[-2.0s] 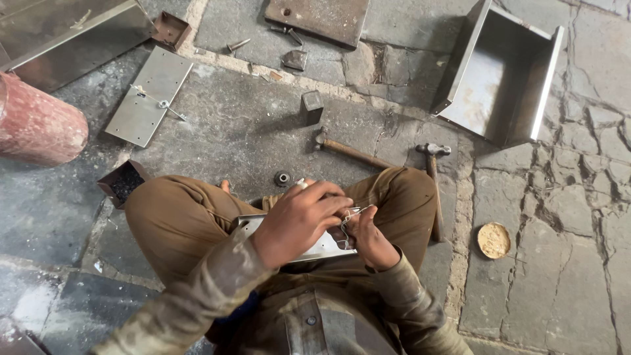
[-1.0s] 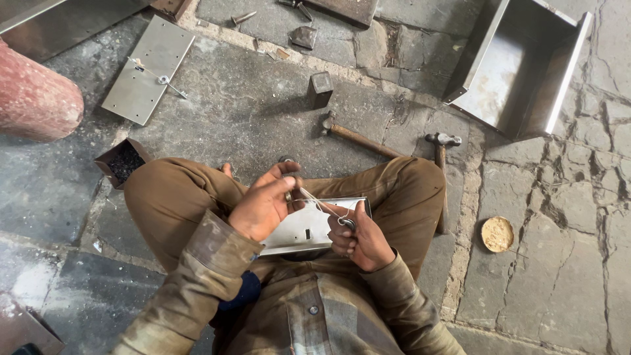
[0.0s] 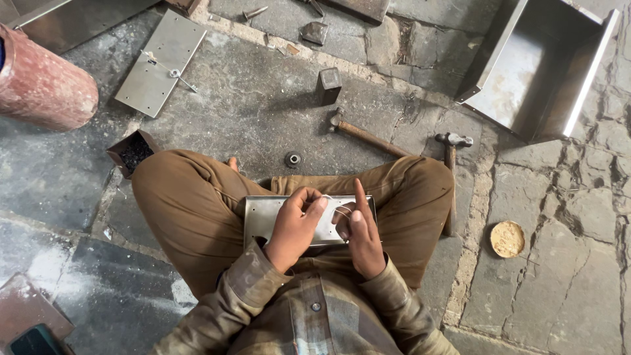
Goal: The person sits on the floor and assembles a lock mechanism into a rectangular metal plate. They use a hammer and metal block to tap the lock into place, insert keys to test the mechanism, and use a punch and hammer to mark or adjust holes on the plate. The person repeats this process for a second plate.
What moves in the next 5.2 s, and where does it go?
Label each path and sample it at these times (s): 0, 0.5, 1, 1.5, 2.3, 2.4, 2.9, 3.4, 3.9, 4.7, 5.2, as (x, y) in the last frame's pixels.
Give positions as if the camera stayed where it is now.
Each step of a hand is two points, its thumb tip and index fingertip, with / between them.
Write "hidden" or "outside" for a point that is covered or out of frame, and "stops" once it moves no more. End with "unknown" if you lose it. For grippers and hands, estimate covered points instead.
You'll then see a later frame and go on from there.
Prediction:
bunch of keys on white string: (344, 214) (347, 208) (339, 209) (330, 201) (337, 206) (326, 209) (325, 202) (328, 201) (319, 197) (330, 200) (340, 171)
left hand: (327, 201)/(325, 202) (334, 226)/(335, 229) (332, 210)/(339, 207) (338, 206)/(343, 207) (325, 220)/(329, 215) (316, 216)/(319, 216) (323, 204)/(323, 201) (318, 208)/(314, 199) (309, 198)/(305, 196) (315, 204)/(318, 192) (348, 204)/(351, 176)
right hand: (357, 214)/(356, 184) (354, 209)/(370, 178) (349, 231)/(351, 200) (367, 235)/(364, 216) (352, 198)/(343, 205) (343, 207)/(336, 217) (332, 215)/(333, 220) (329, 209)/(331, 213) (334, 205)/(336, 198) (341, 194)/(344, 196) (345, 172)/(327, 181)

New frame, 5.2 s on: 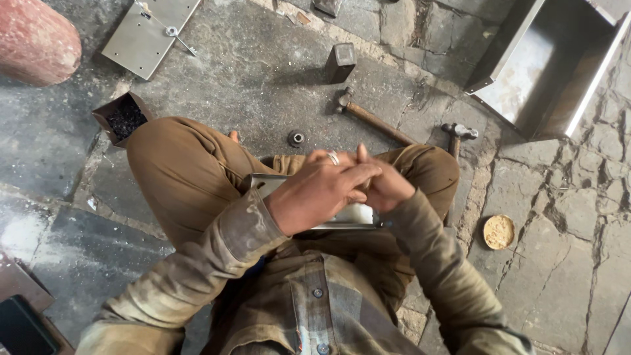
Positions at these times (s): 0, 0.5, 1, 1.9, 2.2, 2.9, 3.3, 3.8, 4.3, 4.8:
rectangular steel plate with keyhole slot: (315, 204) (315, 204) (315, 204) (315, 204) (315, 204) (337, 186) stops
bunch of keys on white string: (345, 154) (349, 137) (361, 150) stops
dark blue lock mechanism: (257, 265) (248, 260) (265, 195) (329, 209) (330, 210) (340, 198) stops
left hand: (366, 189)/(372, 160) (244, 284)/(247, 244) (284, 209)/(266, 178) (327, 207)/(331, 195) (325, 206)/(329, 197) (146, 95)/(156, 91) (138, 121)/(135, 120) (128, 117)/(127, 116) (285, 162)/(292, 161) (317, 196)/(312, 194)
right hand: (356, 156)/(336, 163) (355, 137)/(354, 133) (381, 160)/(377, 154) (354, 200)/(345, 184) (342, 216)/(336, 188) (352, 214)/(350, 183) (345, 197)/(343, 181) (342, 195)/(340, 183) stops

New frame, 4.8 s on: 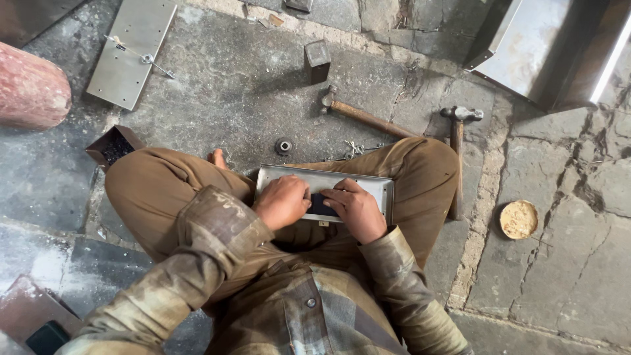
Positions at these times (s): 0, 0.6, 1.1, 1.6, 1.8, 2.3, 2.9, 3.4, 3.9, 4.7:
rectangular steel plate with keyhole slot: (324, 195) (325, 196) (326, 176) outside (255, 18) (262, 21) (284, 27) (295, 43) (296, 48) (298, 48)
dark blue lock mechanism: (321, 204) (322, 204) (331, 183) hidden hidden hidden hidden hidden hidden hidden
ball-peen hammer with wooden handle: (366, 118) (366, 118) (366, 118) (366, 118) (366, 118) (366, 118) (366, 118) (366, 118) (366, 118) (381, 114)
left hand: (307, 205)/(302, 203) (309, 195)/(312, 187) (325, 195)/(345, 175) (256, 26)/outside (270, 45)/(246, 26) (283, 55)/(261, 40) (274, 32)/(276, 30) (295, 60)/(291, 56) (294, 64)/(289, 59) (297, 60)/(296, 59)
right hand: (326, 203)/(324, 191) (330, 204)/(327, 190) (362, 197)/(355, 188) (334, 78)/(343, 16) (308, 72)/(314, 59) (317, 81)/(319, 42) (307, 70)/(305, 42) (322, 75)/(315, 51) (326, 79)/(317, 54) (395, 150)/(395, 131)

